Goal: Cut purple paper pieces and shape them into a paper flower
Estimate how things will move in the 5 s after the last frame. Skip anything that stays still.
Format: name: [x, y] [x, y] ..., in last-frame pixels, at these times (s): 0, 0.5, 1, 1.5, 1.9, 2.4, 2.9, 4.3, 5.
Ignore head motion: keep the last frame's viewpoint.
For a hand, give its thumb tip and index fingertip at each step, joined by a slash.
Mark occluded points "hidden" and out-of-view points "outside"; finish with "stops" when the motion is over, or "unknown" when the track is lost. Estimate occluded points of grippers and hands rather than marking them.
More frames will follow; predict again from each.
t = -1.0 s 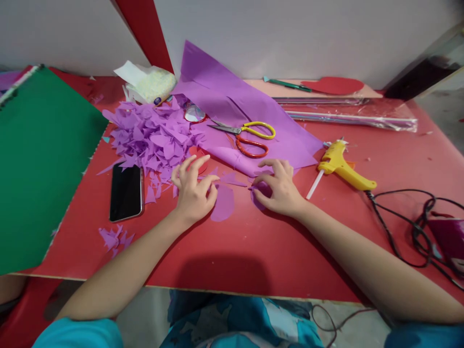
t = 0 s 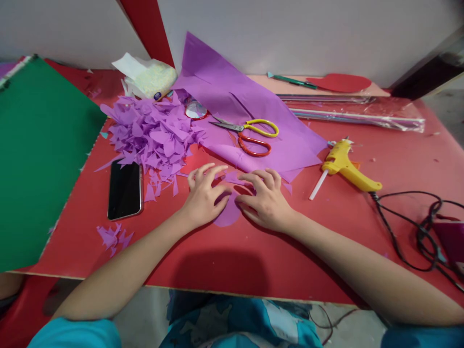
left hand: [229, 195]/[231, 192] [232, 197]/[233, 193] [234, 198]/[234, 194] [233, 198]/[234, 194] [232, 196]/[233, 192] [233, 196]/[233, 189] [221, 184]/[219, 188] [235, 195]/[235, 196] [221, 182]/[219, 188]
right hand: [242, 200]/[240, 201] [245, 193]/[245, 196] [243, 193]/[243, 196] [242, 191]/[241, 195] [242, 192]/[242, 195] [242, 190]/[242, 194] [245, 188]/[244, 192] [239, 193]/[240, 196] [245, 188]/[244, 193]

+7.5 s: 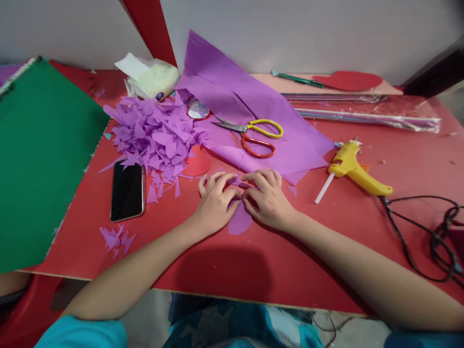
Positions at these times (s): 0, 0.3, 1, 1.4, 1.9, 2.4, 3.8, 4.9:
purple paper flower petals: [240, 208] [238, 208] [239, 208] [239, 208] [235, 196] stops
left hand: [238, 199]/[238, 199] [238, 197]/[239, 198] [238, 197]/[240, 198] [238, 196]/[240, 197] [228, 186]/[224, 191] [226, 191]/[223, 193] [227, 190]/[223, 199] [234, 196]/[232, 198]

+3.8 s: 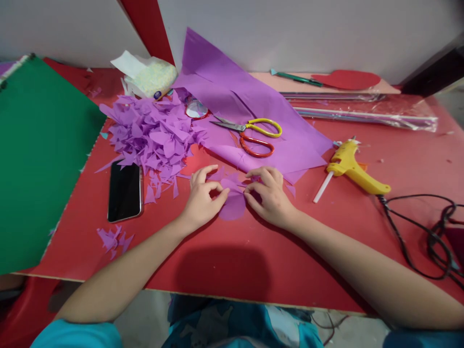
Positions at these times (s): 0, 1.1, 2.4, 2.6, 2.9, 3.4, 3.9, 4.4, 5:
left hand: [225, 189]/[222, 199] [233, 196]/[231, 198] [236, 196]/[234, 200] [236, 197]/[235, 200] [234, 198]/[235, 200] [233, 197]/[235, 199] [234, 196]/[235, 198] [226, 183]/[221, 180] [222, 189]/[219, 199]

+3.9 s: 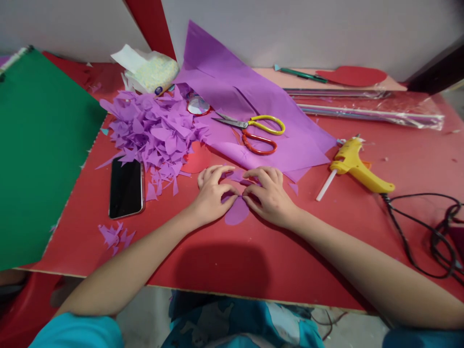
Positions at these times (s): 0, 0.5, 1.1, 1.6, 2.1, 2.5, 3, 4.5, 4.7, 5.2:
purple paper flower petals: [237, 201] [236, 192] [235, 192] [237, 199] stops
left hand: [236, 194]/[237, 196] [228, 180]/[223, 177] [224, 187]/[221, 196] [237, 197]/[236, 198] [237, 195]/[235, 196] [238, 195]/[237, 196] stops

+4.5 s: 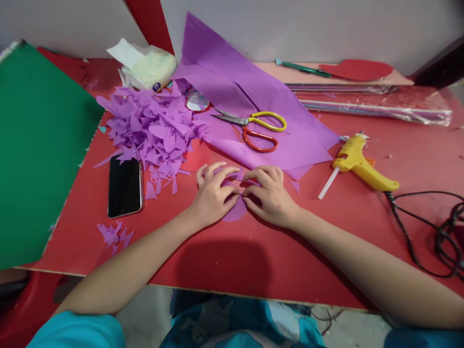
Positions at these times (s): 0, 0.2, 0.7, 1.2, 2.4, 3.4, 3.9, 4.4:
purple paper flower petals: [236, 199] [236, 200] [236, 199] [236, 201] [236, 186] [236, 192] stops
left hand: [239, 193]/[237, 195] [238, 193]/[238, 194] [238, 193]/[240, 193] [239, 194]/[240, 194] [229, 177]/[224, 187] [239, 196]/[235, 191] [235, 193]/[232, 192] [228, 191]/[227, 192]
right hand: [246, 194]/[245, 197] [245, 193]/[244, 196] [244, 194]/[244, 197] [243, 194]/[244, 198] [251, 185]/[249, 188] [246, 192]/[246, 195] stops

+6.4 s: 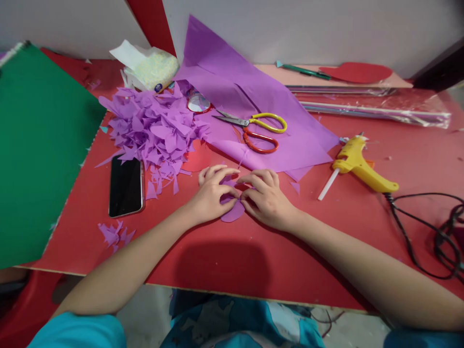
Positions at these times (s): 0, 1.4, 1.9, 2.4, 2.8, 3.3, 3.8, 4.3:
purple paper flower petals: [234, 200] [238, 181] [237, 181] [233, 196] [234, 199] stops
left hand: [235, 197]/[239, 198] [222, 173]/[219, 181] [231, 185]/[225, 193] [232, 186]/[228, 193] [241, 201]/[240, 198] [238, 197]/[238, 199] stops
right hand: [242, 197]/[241, 200] [253, 183]/[254, 187] [251, 185]/[251, 189] [245, 194]/[245, 198] [243, 196]/[244, 200] [244, 200]/[244, 201] [242, 198]/[243, 201] [242, 197]/[243, 197]

